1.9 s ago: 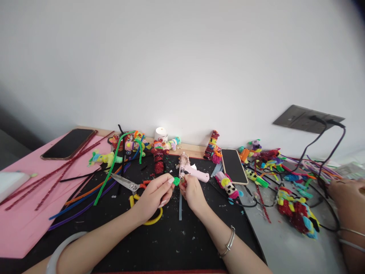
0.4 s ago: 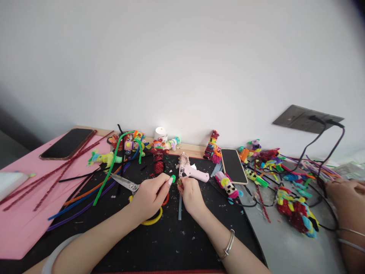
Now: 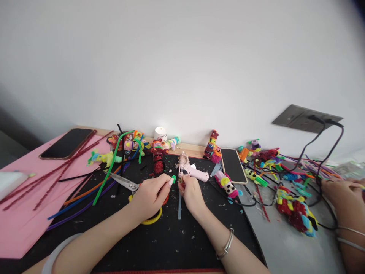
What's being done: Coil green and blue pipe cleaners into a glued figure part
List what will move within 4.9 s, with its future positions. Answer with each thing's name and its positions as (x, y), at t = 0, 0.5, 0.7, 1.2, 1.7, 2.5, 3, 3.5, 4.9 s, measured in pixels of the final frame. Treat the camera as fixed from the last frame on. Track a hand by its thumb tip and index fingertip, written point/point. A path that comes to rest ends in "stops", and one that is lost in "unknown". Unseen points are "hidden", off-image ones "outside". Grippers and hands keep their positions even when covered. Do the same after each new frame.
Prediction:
red lighter: (181, 183) (180, 182) (181, 183) (181, 183) (182, 183) (181, 183) (179, 184) (179, 185) (197, 162)
right hand: (182, 173)/(185, 188) (183, 174)/(184, 188) (182, 173)/(185, 188) (182, 175)/(185, 188) (183, 175)/(186, 188) (182, 175)/(185, 188) (181, 177)/(183, 190) (181, 177)/(184, 190) (202, 157)/(200, 158)

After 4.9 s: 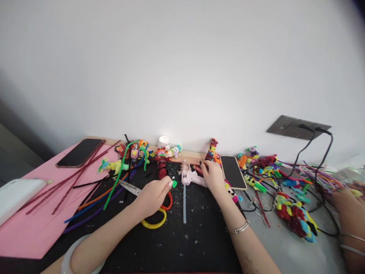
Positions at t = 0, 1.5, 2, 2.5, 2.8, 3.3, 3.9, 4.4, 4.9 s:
blue pipe cleaner: (100, 199) hidden hidden (129, 138) (149, 153) (152, 154) (244, 202) (134, 190) (134, 159)
long green pipe cleaner: (122, 166) hidden (129, 146) (139, 152) (134, 145) (141, 146) (139, 151) (126, 171) (126, 171)
orange pipe cleaner: (100, 196) hidden hidden hidden hidden (88, 201) (97, 196) (103, 193) (103, 193)
black pipe cleaner: (129, 156) (129, 156) (129, 156) (131, 134) (133, 135) (147, 133) (144, 134) stops
right hand: (203, 164)/(200, 165) (210, 170)/(205, 169) (209, 170)/(205, 177) (209, 171)/(205, 179) (184, 172)/(180, 166) (163, 144)/(161, 152) (229, 136)/(226, 143) (192, 154)/(190, 160) (191, 162)/(193, 176)

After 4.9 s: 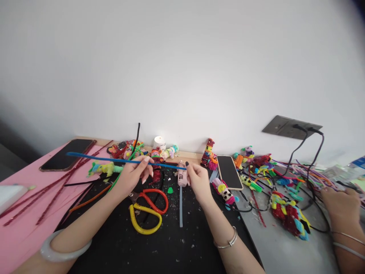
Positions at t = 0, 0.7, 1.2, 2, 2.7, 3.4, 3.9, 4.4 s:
blue pipe cleaner: (127, 161) (159, 188) (135, 213) (141, 219) stops
left hand: (150, 158)/(153, 163) (149, 157)/(149, 162) (158, 166)/(164, 166) (163, 176)/(168, 180) stops
right hand: (188, 163)/(190, 177) (164, 198)/(159, 197) (194, 186)/(189, 171) (188, 181)/(186, 179) (186, 183)/(183, 179) (186, 182)/(184, 178) stops

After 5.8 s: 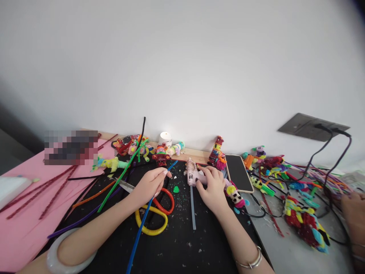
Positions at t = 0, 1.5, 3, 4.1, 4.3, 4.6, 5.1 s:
small green pipe cleaner coil: (176, 190) (182, 180) (189, 180) (190, 178) stops
blue pipe cleaner: (144, 219) (147, 214) (152, 223) stops
left hand: (168, 170)/(171, 178) (170, 172)/(174, 177) (175, 181)/(178, 187) (177, 186)/(185, 178) stops
right hand: (201, 181)/(199, 169) (187, 183)/(180, 182) (188, 182)/(186, 179) (193, 180)/(190, 188) stops

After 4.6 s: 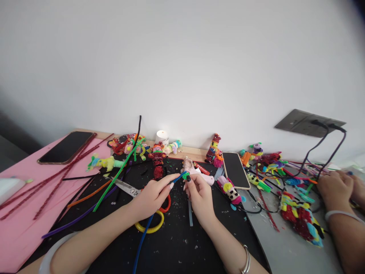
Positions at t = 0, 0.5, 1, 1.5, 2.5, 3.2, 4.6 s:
right hand: (188, 178)/(186, 186) (189, 177)/(187, 185) (187, 177)/(186, 185) (187, 178)/(186, 186) (187, 178)/(185, 187) (188, 178)/(186, 186) (184, 181)/(183, 174)

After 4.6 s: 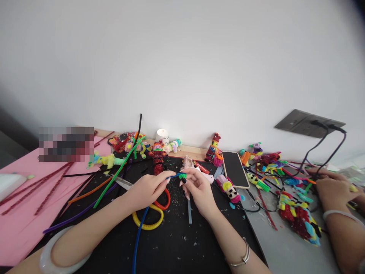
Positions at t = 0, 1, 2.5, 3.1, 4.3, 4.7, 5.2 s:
small green pipe cleaner coil: (182, 177) (178, 182) stops
blue pipe cleaner: (144, 218) (134, 223) (160, 229) (166, 228) stops
left hand: (167, 181)/(175, 175) (170, 179)/(174, 184) (177, 188)/(174, 191) stops
right hand: (184, 179)/(183, 173) (180, 184)/(178, 179) (179, 185)/(178, 180) stops

